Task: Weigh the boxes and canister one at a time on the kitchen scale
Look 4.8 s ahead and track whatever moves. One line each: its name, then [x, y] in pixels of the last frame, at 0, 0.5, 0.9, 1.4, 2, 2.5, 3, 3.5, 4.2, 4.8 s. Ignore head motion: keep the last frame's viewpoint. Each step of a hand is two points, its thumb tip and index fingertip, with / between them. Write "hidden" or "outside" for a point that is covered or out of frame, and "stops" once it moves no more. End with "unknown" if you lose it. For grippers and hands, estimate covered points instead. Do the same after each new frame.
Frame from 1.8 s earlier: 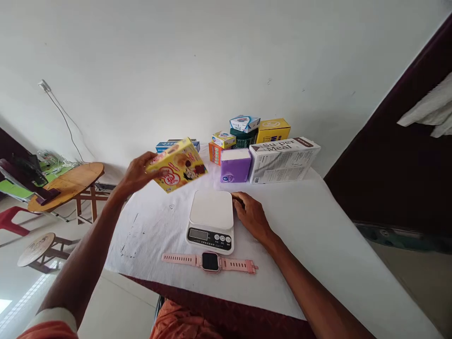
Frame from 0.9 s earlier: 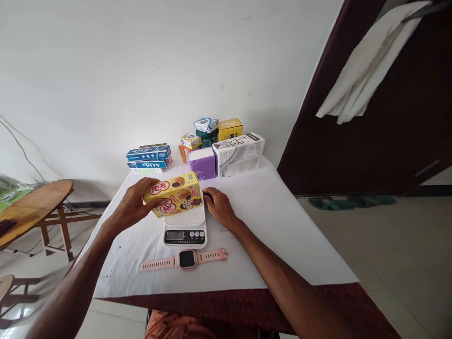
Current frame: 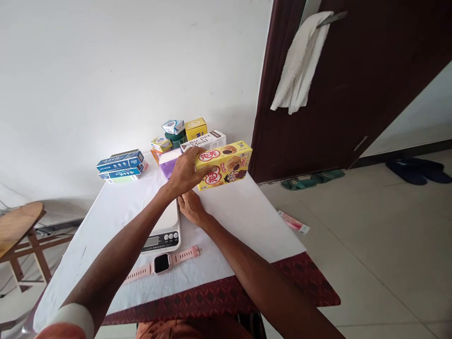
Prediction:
blue toothpaste box: [119, 163] [119, 163] [119, 163] [119, 163] [119, 163] [121, 163] [109, 165] [143, 209] [148, 209] [174, 188]
left hand: [215, 166]/[207, 156] [215, 172]/[209, 163] [210, 179]/[205, 158] [167, 176]/[164, 164] [153, 158]/[140, 146] [134, 171]/[133, 155] [121, 171]/[124, 158] [151, 217]/[159, 199] [135, 217]/[140, 202] [162, 194]/[165, 180]

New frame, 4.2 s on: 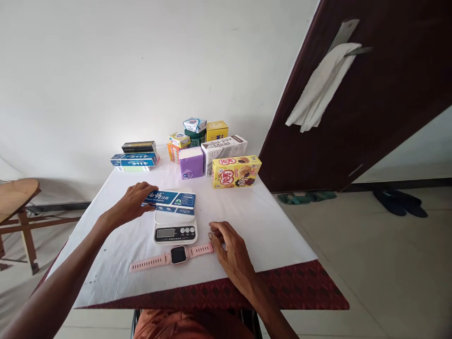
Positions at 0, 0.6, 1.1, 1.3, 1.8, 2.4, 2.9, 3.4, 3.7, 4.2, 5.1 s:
blue toothpaste box: [167, 201] [203, 183] [267, 215] [271, 219] [262, 220] stops
blue toothpaste box: [133, 160] [133, 160] [133, 160] [133, 160] [133, 160] [133, 160] [135, 159] [137, 162] [157, 177] [170, 201] [170, 208]
left hand: [153, 206]/[159, 193] [189, 188]/[193, 174] [241, 208]/[249, 196] [244, 212]/[252, 201] [195, 190]/[197, 168] [148, 173]/[149, 157] [145, 168]/[150, 153] [143, 168]/[145, 156] [160, 185]/[165, 170] [184, 206]/[188, 191] [137, 188]/[136, 182]
right hand: [214, 233]/[208, 227] [209, 249]/[205, 241] [206, 255]/[207, 248] [209, 253]/[207, 250] [208, 253]/[207, 255] [205, 252]/[204, 251] [206, 251]/[205, 251] [206, 250]/[205, 249] [205, 251]/[205, 249] [205, 250]/[205, 249] [183, 228]/[184, 206]

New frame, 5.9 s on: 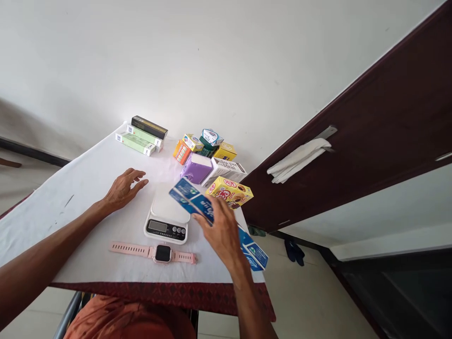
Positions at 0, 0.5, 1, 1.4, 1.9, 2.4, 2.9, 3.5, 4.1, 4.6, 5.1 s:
blue toothpaste box: [200, 205] [242, 225] [226, 213] hidden hidden hidden [194, 225] stops
light green box: [136, 143] [136, 143] [136, 143] [136, 143] [136, 143] [134, 146] [136, 152] [172, 184] [168, 208] [178, 202] [234, 212]
left hand: [147, 181]/[146, 178] [148, 185]/[147, 183] [147, 190]/[148, 187] [147, 196]/[147, 192] [149, 194]/[148, 193] [149, 193]/[149, 194] [150, 195]/[148, 192] [146, 195]/[147, 192] stops
right hand: [196, 211]/[204, 196] [236, 225]/[242, 215] [220, 209]/[229, 196] [149, 162]/[150, 151] [136, 141]/[142, 132] [137, 153]/[143, 148] [139, 158]/[146, 152] [179, 191]/[188, 183] [175, 217]/[189, 197] [184, 209]/[192, 192] [236, 217]/[246, 206]

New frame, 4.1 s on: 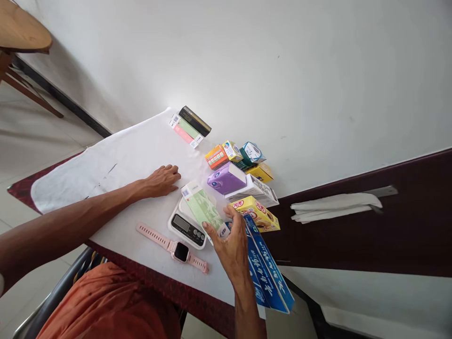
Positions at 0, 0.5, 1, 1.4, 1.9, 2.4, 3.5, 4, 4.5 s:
light green box: [204, 211] [217, 210] [266, 239] [274, 253] stops
black and silver R&O box: [196, 121] [196, 121] [196, 121] [196, 121] [196, 121] [196, 121] [196, 128] [193, 126] [216, 131]
left hand: [175, 187]/[176, 183] [175, 186]/[176, 183] [176, 187]/[177, 183] [178, 190]/[179, 186] [181, 190]/[184, 189] [181, 190]/[182, 190] [185, 190]/[185, 187] [183, 188]/[184, 187] [183, 189]/[182, 189]
right hand: [206, 221]/[224, 206] [216, 216]/[227, 202] [264, 244]/[274, 235] [240, 209]/[247, 202] [209, 185]/[221, 185] [180, 141]/[192, 130] [191, 123]/[193, 124] [191, 128]/[194, 129] [223, 129]/[219, 139]

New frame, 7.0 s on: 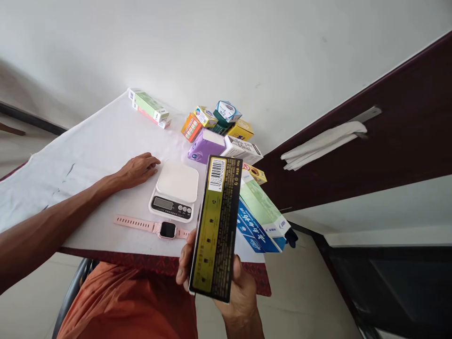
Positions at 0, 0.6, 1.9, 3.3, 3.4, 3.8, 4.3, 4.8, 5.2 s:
black and silver R&O box: [216, 227] [228, 247] [215, 220] stops
light green box: [150, 105] [150, 105] [150, 105] [162, 143] [174, 166] [181, 188] [176, 186] [226, 192] [245, 217]
left hand: [155, 169]/[159, 166] [156, 170]/[159, 166] [154, 174]/[159, 169] [153, 177]/[154, 176] [154, 178]/[155, 176] [153, 175]/[157, 173] [152, 175]/[157, 174] [154, 175]/[159, 171] [155, 174]/[159, 170]
right hand: [237, 258]/[191, 243] [252, 301]/[189, 264] [210, 205]/[224, 192] [169, 153]/[179, 145] [180, 178]/[189, 166] [188, 203]/[196, 189] [177, 196]/[188, 178] [222, 203]/[240, 189] [240, 228]/[259, 214]

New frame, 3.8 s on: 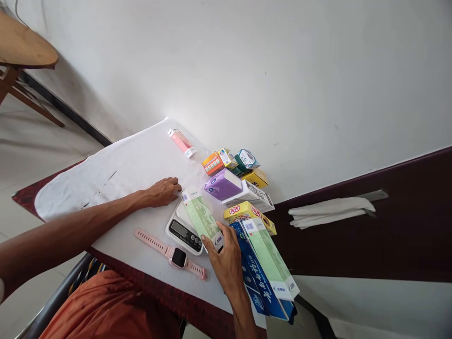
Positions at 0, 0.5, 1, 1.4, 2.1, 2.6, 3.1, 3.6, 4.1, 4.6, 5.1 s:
light green box: [202, 218] [199, 215] [247, 235] [260, 266] [231, 262] stops
pink box: [182, 142] [182, 142] [182, 142] [182, 142] [182, 142] [182, 142] [177, 141] [180, 142] [172, 152] [199, 160] [197, 216]
right hand: [206, 234]/[214, 222] [197, 224]/[209, 209] [240, 245]/[257, 235] [253, 276]/[271, 266] [236, 251]/[253, 238] [185, 166]/[190, 155] [178, 151]/[179, 148] [180, 149]/[185, 147] [172, 158]/[181, 153] [195, 166]/[205, 161] [197, 227]/[207, 216]

